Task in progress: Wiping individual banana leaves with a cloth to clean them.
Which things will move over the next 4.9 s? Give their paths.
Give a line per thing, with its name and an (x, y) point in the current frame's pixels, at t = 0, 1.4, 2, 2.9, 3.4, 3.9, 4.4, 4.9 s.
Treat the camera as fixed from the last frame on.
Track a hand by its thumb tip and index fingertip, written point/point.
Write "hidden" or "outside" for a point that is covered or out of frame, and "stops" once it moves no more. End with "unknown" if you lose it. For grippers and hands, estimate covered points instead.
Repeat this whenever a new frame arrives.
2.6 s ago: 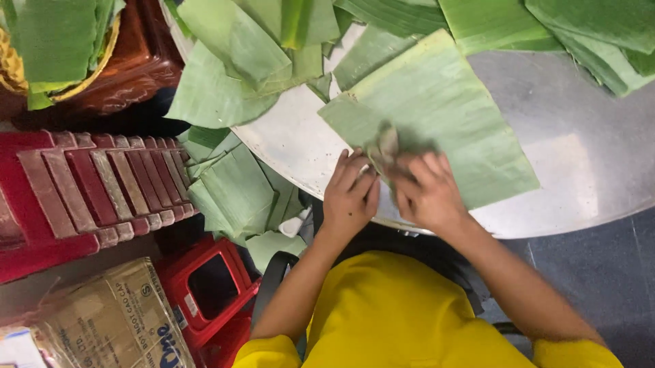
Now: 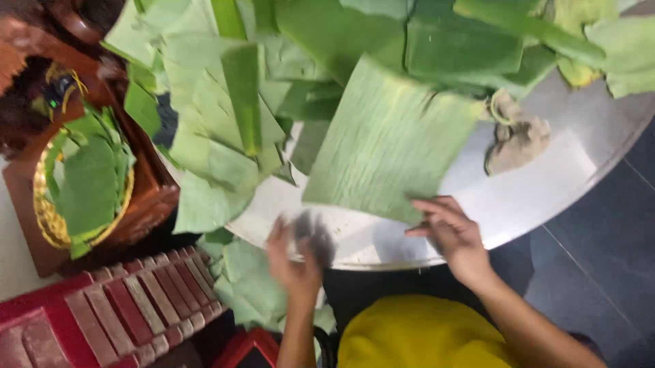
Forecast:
grey wiping cloth: (515, 138) (373, 180) (355, 192) (317, 199) (308, 204) (351, 230) (347, 212) (392, 110)
split yellow-edged banana leaf: (389, 143) (383, 172) (407, 173) (395, 177) (396, 182) (392, 184) (439, 181) (425, 201)
left hand: (295, 240)/(279, 226) (387, 252)/(396, 240) (370, 249)/(376, 241) (325, 230)/(325, 221) (307, 226)/(301, 208) (310, 228)/(310, 209) (362, 254)/(365, 240) (356, 253)/(361, 244)
right hand: (437, 212)/(421, 200) (385, 208)/(377, 198) (369, 217)/(351, 207) (322, 215)/(314, 204) (324, 225)/(322, 225) (364, 254)/(360, 253) (361, 229)/(352, 224) (401, 146)/(394, 145)

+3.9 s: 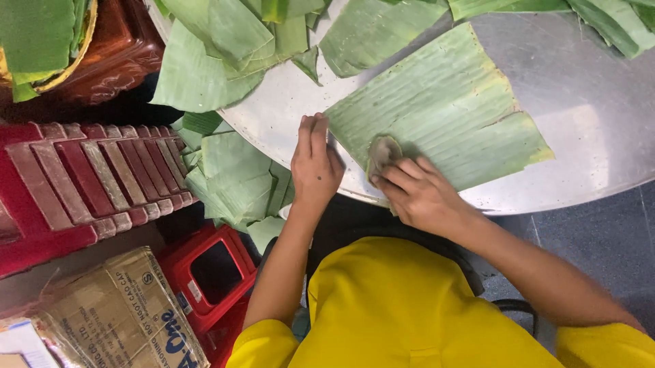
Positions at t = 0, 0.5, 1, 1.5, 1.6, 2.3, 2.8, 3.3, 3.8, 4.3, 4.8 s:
grey wiping cloth: (384, 156) (379, 135) (486, 10) (514, 80) (380, 163) outside outside (524, 64) (475, 66) (472, 68) (369, 116)
split yellow-edged banana leaf: (442, 114) (495, 127) (466, 147) (474, 141) (470, 137) (480, 159) (460, 95) (430, 100) (439, 109) (442, 143) (475, 99)
left hand: (322, 141)/(328, 119) (374, 186)/(384, 172) (370, 184)/(378, 176) (368, 180)/(381, 173) (366, 178)/(378, 175) (470, 230)/(473, 229) (395, 144)/(357, 118) (404, 200)/(409, 193) (410, 198)/(415, 190) (393, 188)/(394, 181) (393, 184)/(396, 173)
right hand: (383, 188)/(376, 185) (383, 159)/(375, 150) (463, 70)/(458, 65) (486, 103)/(473, 120) (404, 192)/(403, 200) outside (628, 128)/(623, 121) (489, 109)/(504, 99) (457, 107)/(465, 108) (462, 102)/(466, 85) (368, 145)/(369, 129)

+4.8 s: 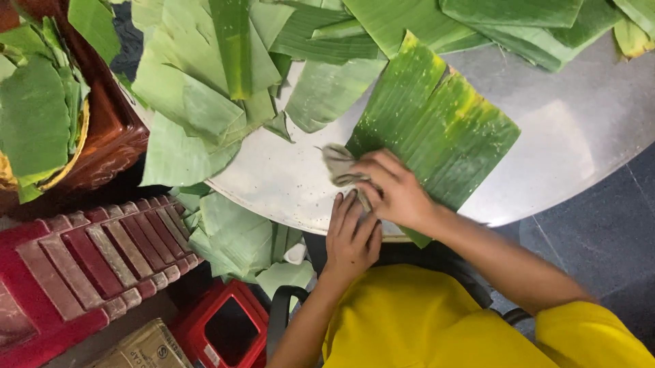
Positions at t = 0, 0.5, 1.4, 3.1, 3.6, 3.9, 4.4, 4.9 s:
grey wiping cloth: (343, 167) (391, 75) (455, 128) (547, 99) (547, 99) (547, 99) (547, 99) (557, 91)
split yellow-edged banana leaf: (435, 133) (425, 157) (413, 130) hidden (231, 238) stops
curved tapered banana leaf: hidden hidden hidden outside outside outside (446, 172) (436, 156)
left hand: (379, 221)/(379, 211) (379, 211)/(382, 199) (380, 205)/(388, 183) unknown
right hand: (348, 190)/(346, 176) (353, 168)/(345, 167) (424, 186)/(426, 189) outside unknown

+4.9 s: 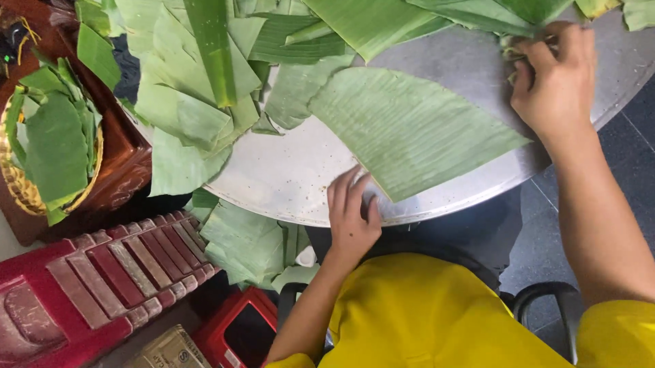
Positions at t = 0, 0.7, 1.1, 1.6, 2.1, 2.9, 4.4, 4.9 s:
grey wiping cloth: (522, 53) (475, 107) (412, 112) (410, 71) (345, 119) (363, 154) (545, 86) (426, 93)
curved tapered banana leaf: (409, 131) (401, 121) (409, 124) (405, 124) (426, 156) (427, 138) (395, 123) (384, 115)
left hand: (377, 197)/(375, 178) (404, 196)/(406, 190) (402, 200)/(405, 191) (402, 203)/(406, 194) (378, 195)/(384, 181) (385, 185)/(371, 169) (353, 163)/(332, 142) (405, 202)/(376, 174)
right hand: (520, 65)/(513, 45) (471, 129)/(471, 115) (401, 146)/(399, 136) (414, 105)/(408, 100) (358, 136)/(354, 142) (385, 154)/(376, 136) (536, 106)/(535, 93) (415, 135)/(422, 140)

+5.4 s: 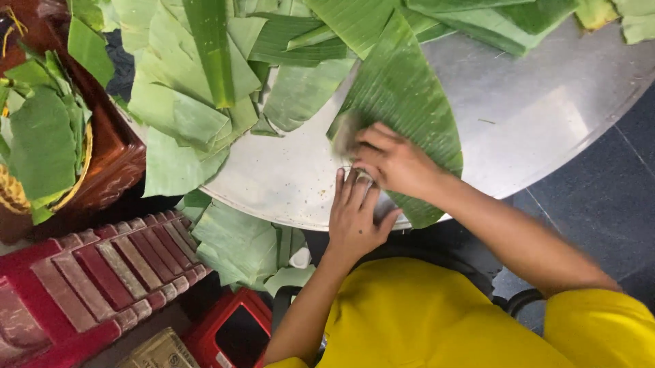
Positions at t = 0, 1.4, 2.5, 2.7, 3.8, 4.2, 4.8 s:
grey wiping cloth: (346, 138) (353, 150) (414, 183) (385, 176) (424, 77) (399, 48) (424, 22)
curved tapered banana leaf: (404, 118) (417, 132) (413, 114) (417, 116) (407, 137) (405, 144) (416, 140)
left hand: (405, 208)/(381, 178) (345, 162)/(343, 137) (367, 164)/(373, 147) (393, 204)/(395, 199) (391, 186)/(389, 177) (387, 187)/(387, 178) (382, 184)/(382, 181)
right hand: (376, 145)/(377, 140) (371, 157)/(369, 166) (426, 201)/(411, 182) (416, 199)/(411, 192) (419, 114)/(423, 131) (421, 66)/(404, 89) (419, 59)/(416, 59)

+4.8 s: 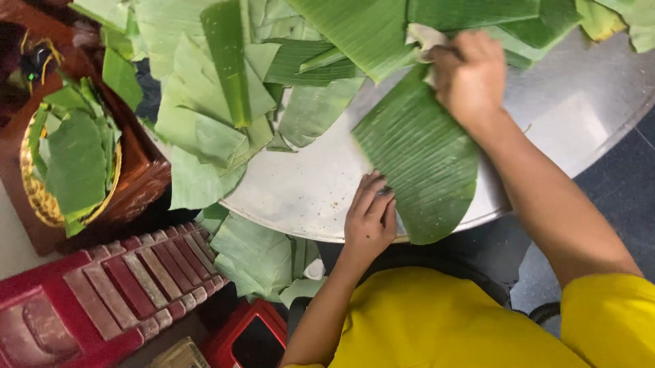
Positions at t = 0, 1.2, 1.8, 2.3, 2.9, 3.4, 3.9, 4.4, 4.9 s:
grey wiping cloth: (426, 43) (437, 113) stops
left hand: (389, 196)/(390, 193) (362, 143)/(367, 146) (357, 145)/(363, 147) (353, 147)/(361, 151) (369, 168)/(372, 175) (378, 182)/(380, 188) (381, 186)/(384, 190) (372, 186)/(376, 191) (370, 191)/(372, 196)
right hand: (423, 77)/(420, 77) (369, 131)/(366, 133) (362, 137)/(370, 141) (359, 140)/(365, 145) (360, 136)/(361, 141) (360, 135)/(363, 140) (365, 154)/(359, 141) (385, 183)/(369, 157) (388, 187)/(368, 160)

